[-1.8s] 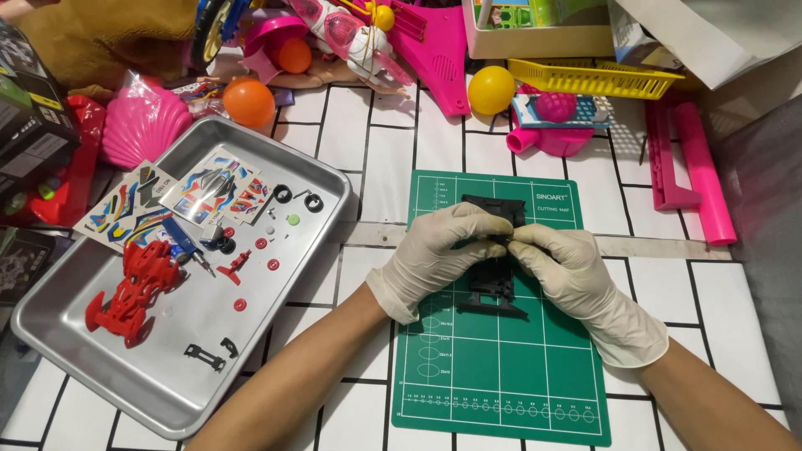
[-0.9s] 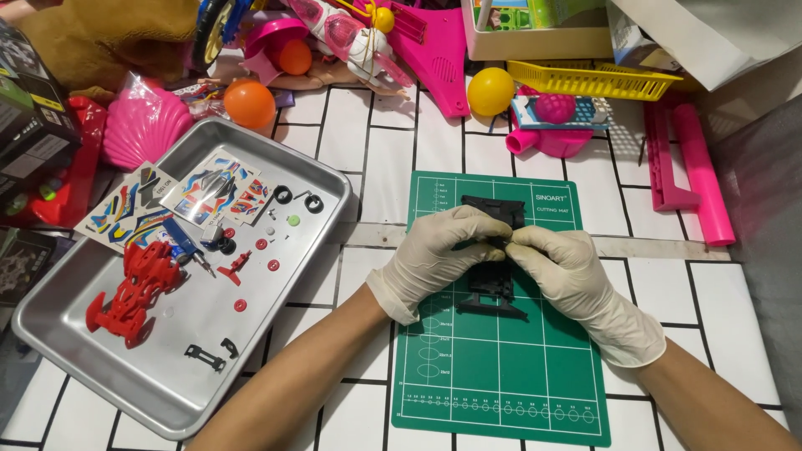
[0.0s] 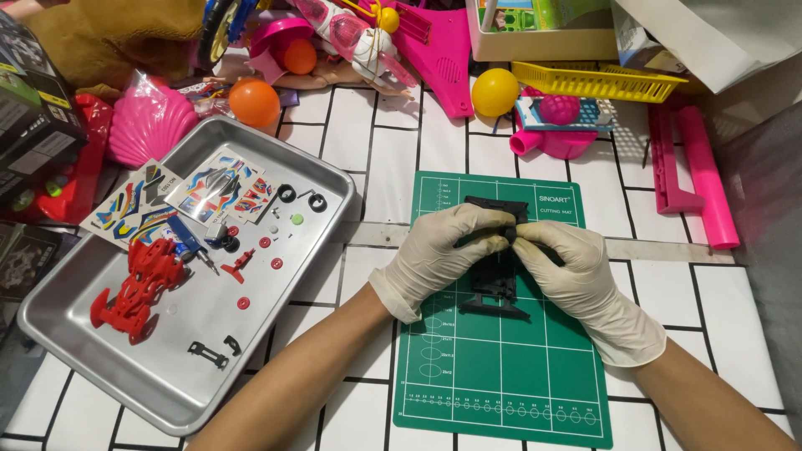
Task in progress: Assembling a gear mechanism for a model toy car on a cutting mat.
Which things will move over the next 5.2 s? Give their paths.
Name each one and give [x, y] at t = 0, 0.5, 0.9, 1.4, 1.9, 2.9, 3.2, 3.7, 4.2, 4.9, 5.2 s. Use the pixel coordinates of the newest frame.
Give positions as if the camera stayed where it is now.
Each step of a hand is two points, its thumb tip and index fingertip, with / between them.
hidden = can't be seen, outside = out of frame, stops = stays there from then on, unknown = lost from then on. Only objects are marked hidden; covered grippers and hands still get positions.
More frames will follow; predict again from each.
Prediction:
small black wheel hub: [510, 234] [511, 233] [512, 230] [513, 237] [509, 242] [510, 236] [503, 239] [505, 241] [501, 247] [503, 251] [503, 254]
black rubber tire: [287, 193] [287, 193] [287, 193] [287, 193] [288, 187] [503, 228] [497, 236] [500, 243] [496, 250] stops
left hand: [510, 238]/[513, 212] [509, 239]/[515, 209] [508, 242]/[515, 209] [433, 200]/[446, 182] [283, 196]/[293, 181] [495, 229]/[498, 199] [488, 244]/[490, 210] [496, 250]/[503, 220] [495, 258]/[497, 225] [497, 265]/[502, 235] [497, 267]/[503, 237]
right hand: [512, 234]/[509, 234] [510, 238]/[515, 237] [508, 237]/[514, 233] [512, 240]/[515, 235] [514, 244]/[510, 244] [514, 244]/[510, 240] [522, 242]/[508, 237] [505, 245]/[508, 243] [501, 253]/[505, 249] [506, 254]/[505, 259] [507, 254]/[506, 261]

